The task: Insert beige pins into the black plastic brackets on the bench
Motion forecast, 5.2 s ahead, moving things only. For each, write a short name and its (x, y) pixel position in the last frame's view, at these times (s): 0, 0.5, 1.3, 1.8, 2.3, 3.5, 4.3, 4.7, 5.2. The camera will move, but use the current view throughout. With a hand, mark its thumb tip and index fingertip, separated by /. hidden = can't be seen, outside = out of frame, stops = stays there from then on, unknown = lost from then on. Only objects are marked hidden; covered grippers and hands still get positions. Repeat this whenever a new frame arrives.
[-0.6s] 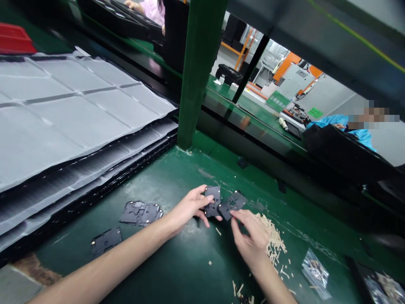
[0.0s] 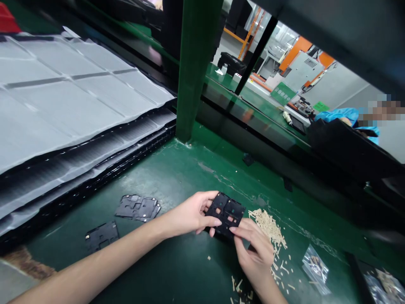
black plastic bracket: (232, 220) (231, 220) (230, 221) (229, 219) (230, 216) (219, 167) hidden hidden hidden
black plastic bracket: (102, 236) (102, 236) (102, 236) (102, 236) (102, 236) (102, 236) (107, 243) (109, 247) (126, 242)
black plastic bracket: (146, 209) (146, 209) (146, 209) (146, 209) (146, 209) (146, 209) (144, 208) (144, 208) (198, 208)
left hand: (227, 224)/(229, 209) (225, 226)/(229, 211) (223, 226)/(229, 212) (225, 226)/(230, 209) (219, 199)/(234, 210) (220, 199)/(217, 190) (182, 196)/(205, 188) (118, 248)/(112, 229) (143, 223)/(142, 218)
right hand: (237, 232)/(230, 232) (235, 235)/(229, 234) (236, 236)/(229, 234) (238, 232)/(231, 230) (236, 226)/(234, 224) (221, 167)/(220, 172) unknown

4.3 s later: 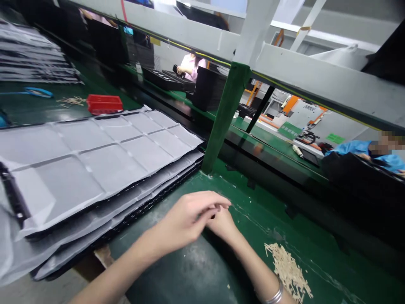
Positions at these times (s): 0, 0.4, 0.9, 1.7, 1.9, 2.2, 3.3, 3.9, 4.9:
black plastic bracket: (152, 254) (151, 259) (167, 253) (249, 275) (258, 266) (255, 263) (256, 270) (243, 247) (251, 250)
black plastic bracket: (179, 227) (178, 227) (219, 232) (260, 284) (264, 282) (289, 273) (270, 280) (260, 254) (255, 260)
left hand: (216, 213)/(229, 209) (158, 260)/(156, 243) (181, 237)/(178, 235) (260, 263)/(259, 264) (269, 276)/(271, 263) (262, 268)/(265, 254) (269, 289)/(270, 264) (257, 256)/(250, 240) (255, 251)/(256, 245)

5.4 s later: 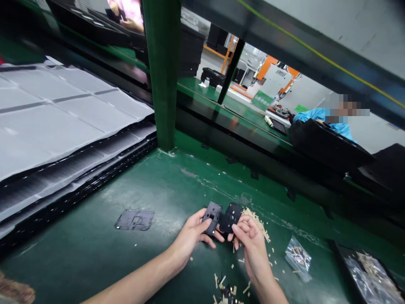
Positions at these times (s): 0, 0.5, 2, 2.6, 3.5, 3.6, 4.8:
black plastic bracket: (212, 218) (211, 221) (210, 218) (202, 207) (228, 224) (223, 227) (219, 234)
black plastic bracket: (231, 218) (245, 230) (222, 233) hidden hidden hidden hidden
left hand: (218, 218)/(220, 217) (218, 221)/(219, 221) (217, 223)/(217, 219) (209, 206)/(208, 203) (224, 226)/(217, 228) (220, 221)/(212, 225) (219, 224)/(215, 228)
right hand: (234, 225)/(238, 224) (236, 226)/(235, 226) (225, 229)/(223, 222) (214, 161)/(213, 161) (233, 216)/(235, 225) (228, 226)/(231, 233) (221, 233)/(230, 243)

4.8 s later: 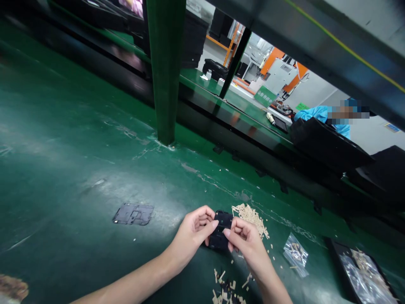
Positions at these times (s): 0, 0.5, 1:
black plastic bracket: (220, 231) (218, 232) (232, 232)
left hand: (221, 221)/(216, 224) (218, 234)/(222, 238) (220, 251)/(231, 241)
right hand: (223, 229)/(230, 239) (216, 233)/(214, 228) (222, 234)/(218, 226)

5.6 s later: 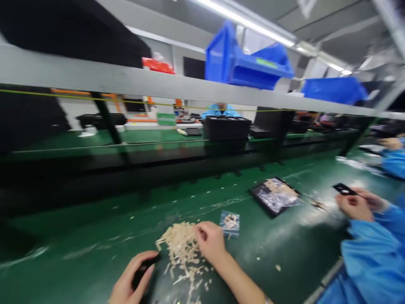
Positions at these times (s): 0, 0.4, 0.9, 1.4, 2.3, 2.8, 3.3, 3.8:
pile of beige pins: (180, 241) (174, 244) (171, 242) (170, 243) (167, 246) (162, 244) (174, 242) (180, 241)
left hand: (150, 271)/(153, 260) (172, 273)/(164, 236) (150, 224)/(164, 213) (139, 226)/(156, 219) (145, 229)/(152, 233) (143, 233)/(151, 231) (155, 277)/(146, 238) (190, 251)/(189, 221)
right hand: (195, 231)/(191, 235) (193, 230)/(190, 231) (186, 282)/(188, 286) (187, 303)/(184, 297) (174, 271)/(177, 274) (166, 275)/(166, 273) (200, 239)/(195, 240) (203, 238)/(202, 228)

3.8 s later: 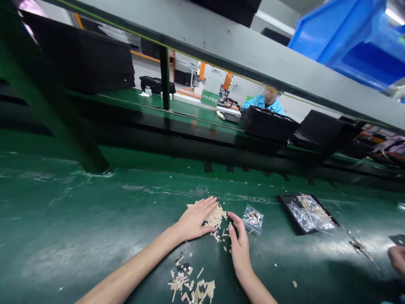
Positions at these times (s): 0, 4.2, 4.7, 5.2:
left hand: (219, 229)/(221, 202) outside unknown

